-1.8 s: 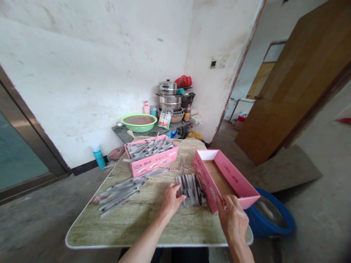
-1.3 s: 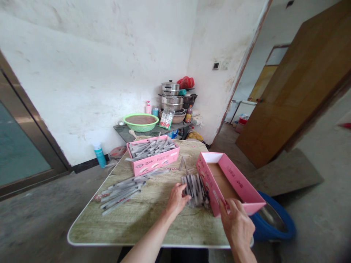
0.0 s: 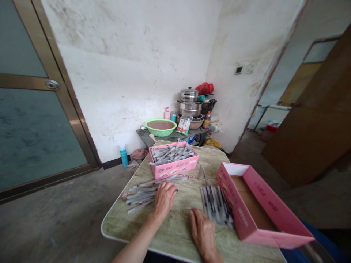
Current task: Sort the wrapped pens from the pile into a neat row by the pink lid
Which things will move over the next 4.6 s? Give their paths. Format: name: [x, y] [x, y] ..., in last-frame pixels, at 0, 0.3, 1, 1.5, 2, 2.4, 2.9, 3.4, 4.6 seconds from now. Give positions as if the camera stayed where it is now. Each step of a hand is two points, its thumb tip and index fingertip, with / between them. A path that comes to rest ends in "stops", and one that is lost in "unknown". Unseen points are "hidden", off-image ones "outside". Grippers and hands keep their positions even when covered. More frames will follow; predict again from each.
translucent pen with black tip: [163, 189] [182, 199] [186, 190] [187, 193] [185, 192] [185, 191] [185, 191] [185, 192] [171, 185]
left hand: [175, 192]/[179, 191] [192, 207]/[197, 208] [188, 194]/[191, 195] [189, 194]/[189, 198] [188, 193]/[188, 198] [189, 193]/[188, 198] [188, 193]/[188, 197] [188, 193]/[188, 197] [174, 187]/[175, 188]
right hand: [193, 213]/[190, 214] [196, 210]/[192, 211] [197, 210]/[193, 211] [195, 211]/[193, 210] [194, 210]/[191, 210] [195, 210]/[191, 211] [194, 210]/[192, 210] [194, 210]/[191, 212] [207, 223]/[206, 227]

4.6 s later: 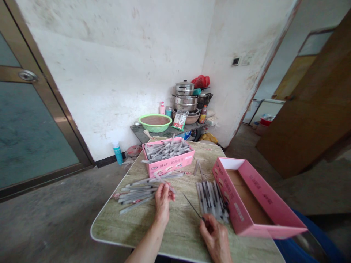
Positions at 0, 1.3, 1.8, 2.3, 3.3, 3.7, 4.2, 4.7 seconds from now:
translucent pen with black tip: [165, 183] [193, 195] stops
translucent pen with black tip: hidden [146, 191] [166, 192] [192, 192] [185, 192] [184, 191] [184, 192] [180, 190]
left hand: [168, 185]/[170, 186] [157, 192]/[159, 189] [177, 193]/[182, 189] [191, 201]/[193, 188] [188, 196]/[190, 194] [189, 196]/[188, 197] [188, 195]/[188, 197] [185, 193]/[185, 194]
right hand: [202, 220]/[202, 224] [207, 209]/[207, 205] [199, 211]/[197, 205] [201, 212]/[197, 210] [197, 213]/[193, 211] stops

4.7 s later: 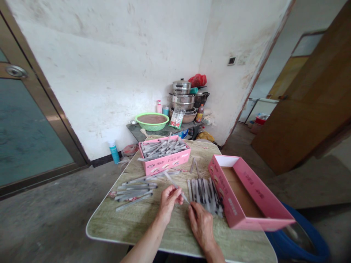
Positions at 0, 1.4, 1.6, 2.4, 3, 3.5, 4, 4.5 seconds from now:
translucent pen with black tip: [176, 187] [186, 193] [186, 193] [186, 193] hidden hidden hidden hidden
translucent pen with black tip: [134, 202] [134, 202] [134, 202] [155, 203] [185, 186] [178, 186] stops
left hand: [181, 189]/[181, 191] [183, 196]/[185, 189] [169, 194]/[172, 189] [162, 205]/[166, 205] [184, 192]/[187, 181] [181, 188]/[183, 190] stops
right hand: [191, 208]/[188, 206] [195, 201]/[197, 202] [195, 202]/[196, 201] [192, 205]/[191, 202] [193, 204]/[191, 202] [190, 206]/[188, 200] [189, 206]/[187, 203] [189, 205]/[187, 204]

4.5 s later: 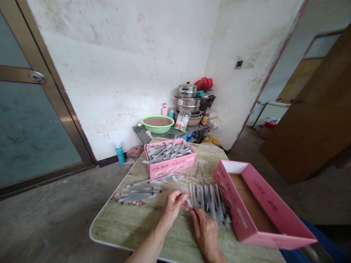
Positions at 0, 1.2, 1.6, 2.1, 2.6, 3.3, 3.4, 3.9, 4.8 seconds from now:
translucent pen with black tip: [183, 192] [175, 188] [179, 191] [168, 184] [187, 195] [191, 198] [191, 198] [191, 199] hidden
translucent pen with black tip: hidden hidden hidden hidden hidden hidden hidden [145, 193] [188, 197]
left hand: [187, 194]/[188, 197] [178, 188]/[179, 189] [183, 191]/[184, 194] [172, 185]/[173, 185] [193, 202]/[191, 199] [191, 206]/[193, 195] [190, 206]/[192, 195] [153, 197]/[157, 189] [190, 207]/[199, 208]
right hand: [194, 213]/[192, 211] [197, 217]/[195, 217] [195, 216]/[193, 214] [207, 222]/[207, 225] [201, 213]/[202, 218] [198, 211]/[200, 211] [198, 211]/[200, 211] [199, 212]/[199, 210] [197, 215]/[193, 214]

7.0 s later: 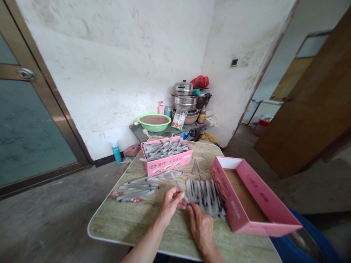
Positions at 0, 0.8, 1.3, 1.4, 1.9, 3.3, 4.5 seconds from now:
translucent pen with black tip: [180, 188] [180, 188] [179, 188] [177, 186] [180, 190] [188, 191] [188, 194]
left hand: [184, 192]/[184, 194] [184, 192]/[183, 195] [183, 191]/[182, 193] [182, 190]/[181, 192] [185, 193]/[184, 195] [194, 199]/[192, 191] [155, 201]/[157, 201]
right hand: [191, 209]/[189, 207] [190, 208]/[188, 208] [190, 210]/[189, 210] [190, 210]/[189, 211] [191, 210]/[189, 212] [198, 205]/[201, 208] [199, 207]/[200, 205]

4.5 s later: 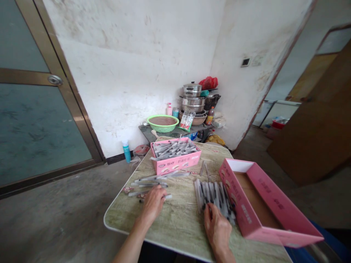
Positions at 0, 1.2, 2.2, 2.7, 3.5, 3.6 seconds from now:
translucent pen with black tip: [157, 198] [192, 189] [191, 187] [193, 188] stops
left hand: [164, 199]/[166, 199] [195, 192]/[197, 192] [196, 194]/[195, 192] [199, 194]/[197, 193] stops
right hand: [208, 208]/[208, 206] [203, 210]/[200, 207] [202, 210]/[202, 212] [203, 210]/[204, 212] [202, 209]/[202, 207] [202, 208]/[201, 207]

